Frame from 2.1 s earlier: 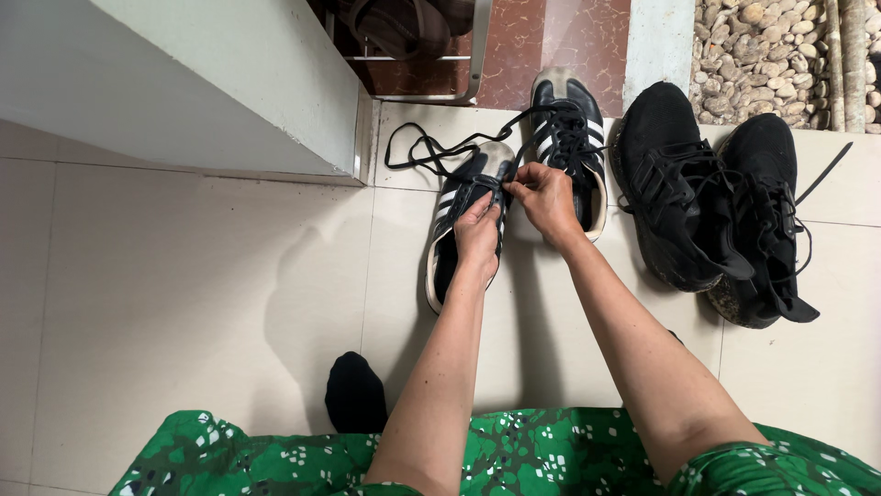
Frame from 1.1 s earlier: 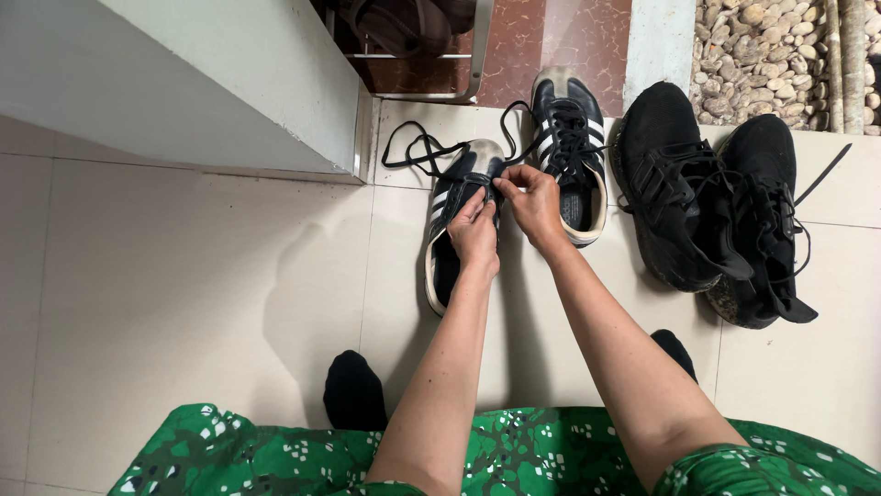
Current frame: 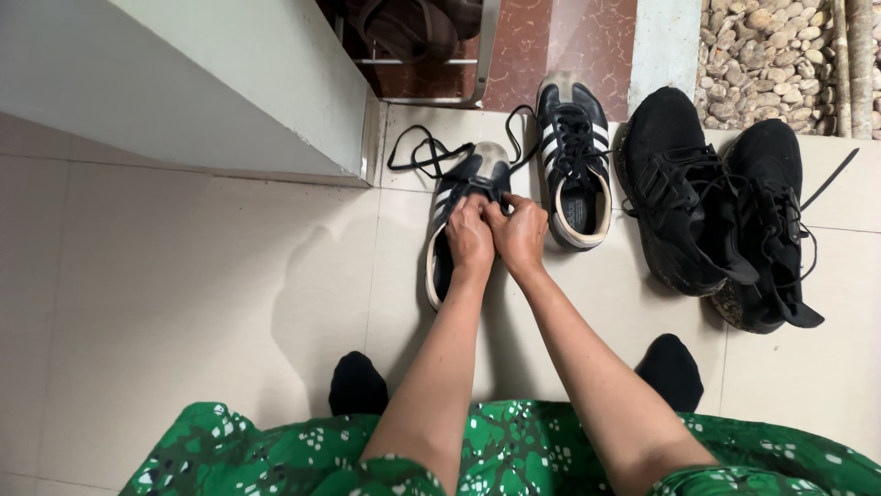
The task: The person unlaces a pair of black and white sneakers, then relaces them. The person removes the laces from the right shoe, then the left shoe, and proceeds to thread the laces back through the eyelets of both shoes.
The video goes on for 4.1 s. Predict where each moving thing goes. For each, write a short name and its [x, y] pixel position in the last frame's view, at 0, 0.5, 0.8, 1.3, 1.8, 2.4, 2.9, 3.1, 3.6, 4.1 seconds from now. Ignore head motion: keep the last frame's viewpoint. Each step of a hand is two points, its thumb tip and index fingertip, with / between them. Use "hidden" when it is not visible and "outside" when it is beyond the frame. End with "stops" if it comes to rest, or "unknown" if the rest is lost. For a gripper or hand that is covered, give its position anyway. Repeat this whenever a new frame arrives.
black shoelace: [443, 157] [443, 163] [440, 160] [439, 161] [437, 158] [436, 157] [438, 157] [439, 156] [434, 156] [425, 177]
left hand: [480, 208]/[484, 207] [478, 223]/[460, 208] [476, 214]/[456, 190] [455, 210]/[461, 177] [450, 200]/[458, 180] [464, 202]/[464, 167] [461, 192]/[465, 181] [462, 192]/[466, 182] [462, 198]/[455, 170] [451, 195]/[438, 192]
right hand: [491, 203]/[506, 194] [491, 205]/[499, 191] [485, 209]/[481, 195] [478, 205]/[479, 189] [466, 192]/[473, 184] [472, 195]/[474, 187] [471, 197]/[474, 188] [469, 198]/[474, 191] [472, 197]/[476, 202] [476, 237]/[477, 233]

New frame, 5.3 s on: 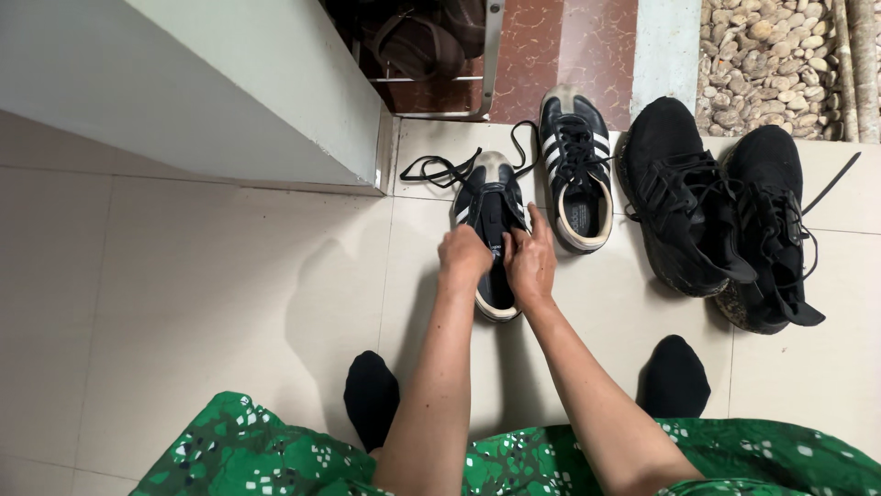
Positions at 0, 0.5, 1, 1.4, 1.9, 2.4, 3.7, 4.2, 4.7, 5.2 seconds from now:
black shoelace: [446, 171] [446, 171] [446, 171] [446, 171] [446, 171] [446, 171] [446, 171] [446, 171] [450, 175] [496, 53]
left hand: [485, 246]/[476, 244] [487, 238]/[479, 232] [499, 242]/[495, 244] [491, 239]/[487, 239] [493, 227]/[490, 229] [488, 230]/[473, 229] [472, 233]/[449, 228] [470, 223]/[439, 229] [459, 117]/[461, 123] [431, 46]/outside
right hand: [506, 236]/[512, 233] [501, 239]/[502, 236] [503, 248]/[504, 247] [494, 244]/[493, 245] [500, 234]/[504, 224] [506, 217]/[505, 201] [483, 245]/[492, 244] [482, 241]/[488, 236] [498, 255]/[495, 248] [502, 255]/[497, 247]

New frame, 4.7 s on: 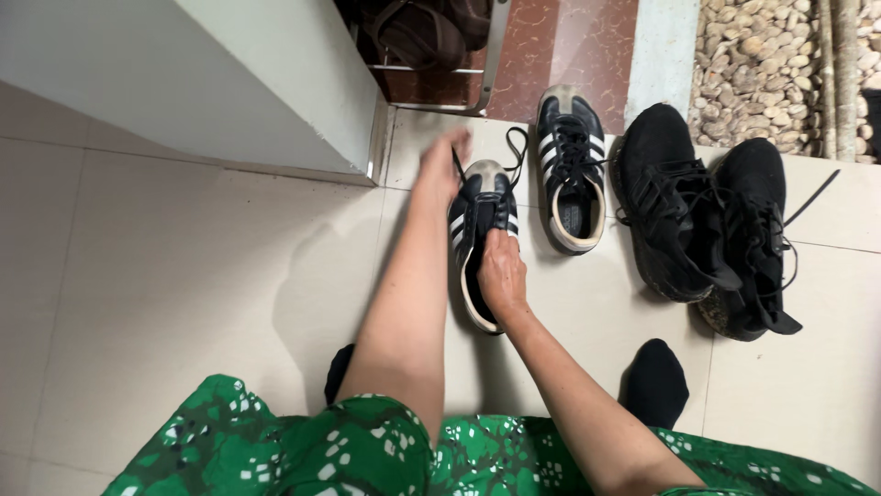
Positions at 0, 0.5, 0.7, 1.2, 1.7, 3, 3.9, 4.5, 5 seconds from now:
black sneaker with white stripes: [485, 244] [485, 246] [484, 244] [482, 242] [494, 239] [486, 239] [486, 239] [501, 237] [496, 228]
black shoelace: [457, 163] [511, 39] [518, 149] [435, 150] [435, 150] [530, 235] [493, 217] [505, 210] [503, 218]
left hand: [463, 116]/[465, 122] [447, 37]/outside [449, 175]/[438, 93] [465, 223]/[508, 227] [462, 223]/[508, 215] [436, 139]/[439, 170] [517, 283]/[508, 288] [511, 242]/[480, 200] [504, 217]/[462, 196]
right hand: [495, 251]/[492, 244] [498, 252]/[494, 244] [497, 250]/[494, 236] [491, 248]/[487, 232] [489, 278]/[485, 274] [544, 254]/[540, 254] [488, 213]/[479, 230] [504, 206]/[498, 221] [514, 227]/[506, 239]

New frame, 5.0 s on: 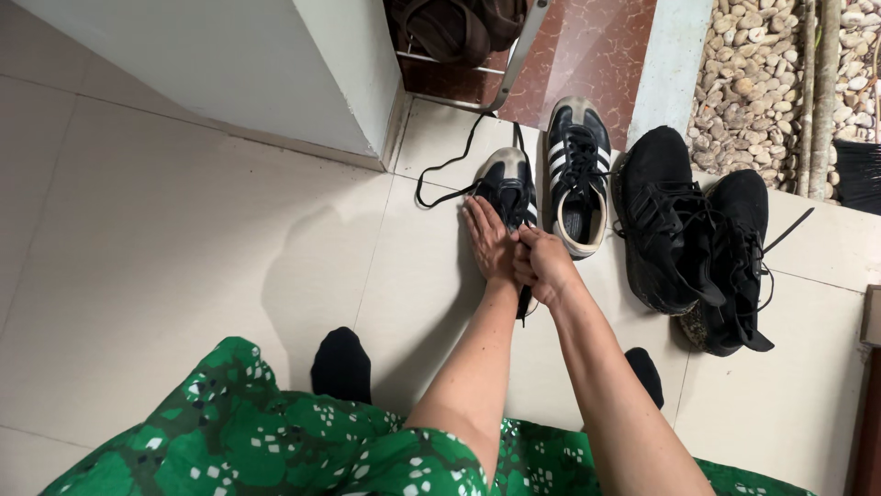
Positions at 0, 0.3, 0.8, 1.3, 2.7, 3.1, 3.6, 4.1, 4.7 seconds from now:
black sneaker with white stripes: [507, 230] [504, 231] [504, 229] [513, 231] [515, 233] [515, 233] [515, 233] [525, 229] [497, 229]
black shoelace: [516, 220] [514, 236] [509, 242] [523, 251] [512, 219] [510, 209] [506, 210] [505, 191] [480, 195]
left hand: [513, 222]/[474, 197] [521, 222]/[477, 201] [523, 219]/[476, 197] [525, 199]/[535, 235] [529, 128]/[522, 125] [563, 66]/[584, 24] [500, 232]/[458, 203] [525, 224]/[490, 200] [500, 222]/[458, 200]
right hand: [524, 230]/[516, 241] [518, 253]/[511, 263] [517, 268]/[515, 294] [532, 269]/[530, 288] [524, 215]/[515, 219] [507, 215]/[501, 220] [513, 210]/[507, 214] [518, 197]/[514, 210] [492, 199]/[486, 210]

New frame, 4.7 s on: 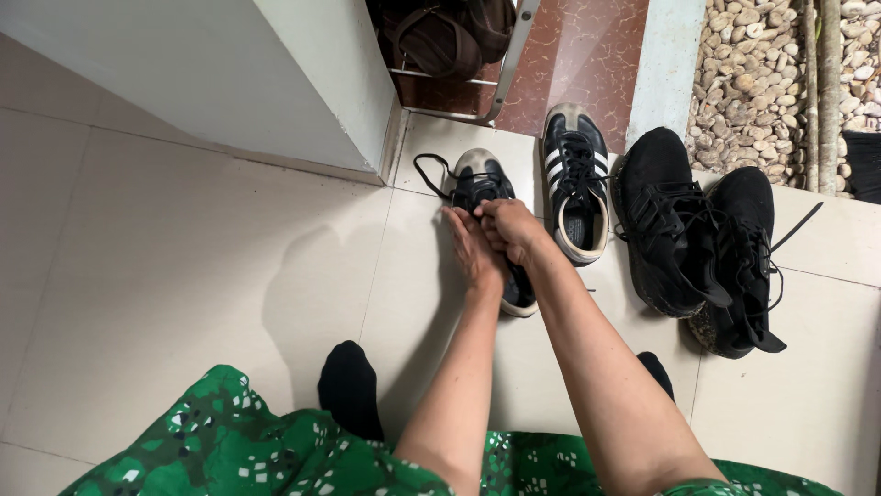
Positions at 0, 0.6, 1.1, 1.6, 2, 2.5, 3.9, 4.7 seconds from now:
black shoelace: [475, 197] [498, 211] [531, 231] [543, 255] [541, 277] [578, 280] [581, 266] [573, 260]
left hand: [497, 223]/[453, 203] [496, 209]/[455, 197] [496, 209]/[454, 195] [507, 212]/[459, 191] [495, 213]/[493, 203] [494, 216]/[482, 196] [540, 180]/[548, 175] [560, 155]/[567, 147]
right hand: [488, 200]/[482, 212] [510, 218]/[505, 231] [546, 236]/[542, 260] [556, 261]/[552, 285] [541, 197]/[541, 185] [509, 209]/[518, 196] [568, 180]/[566, 192] [611, 161]/[607, 174]

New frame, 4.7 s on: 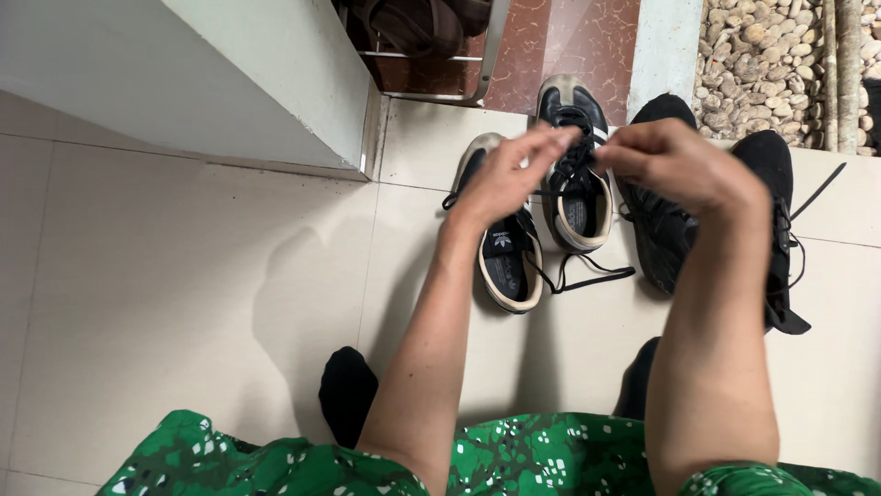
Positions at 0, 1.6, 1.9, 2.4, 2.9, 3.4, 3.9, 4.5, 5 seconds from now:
black sneaker with white stripes: [500, 225] [498, 223] [505, 221] [504, 228] [506, 225] [528, 213] [570, 233] [677, 384] outside
black shoelace: [573, 262] [565, 235] [562, 245] [561, 239] [564, 241] [610, 242] [632, 206] hidden hidden
left hand: [553, 150]/[562, 138] [489, 203]/[479, 180] [489, 194]/[489, 180] [483, 191]/[487, 182] [489, 185]/[489, 176] [516, 156]/[514, 145] [586, 154]/[580, 130] [727, 302]/[707, 225] unknown
right hand: [611, 152]/[607, 165] outside [508, 153]/[510, 150] [512, 188]/[512, 183] [511, 186]/[514, 182] [538, 171]/[540, 164] [631, 176]/[634, 161] [745, 209]/[744, 183] [855, 333]/outside

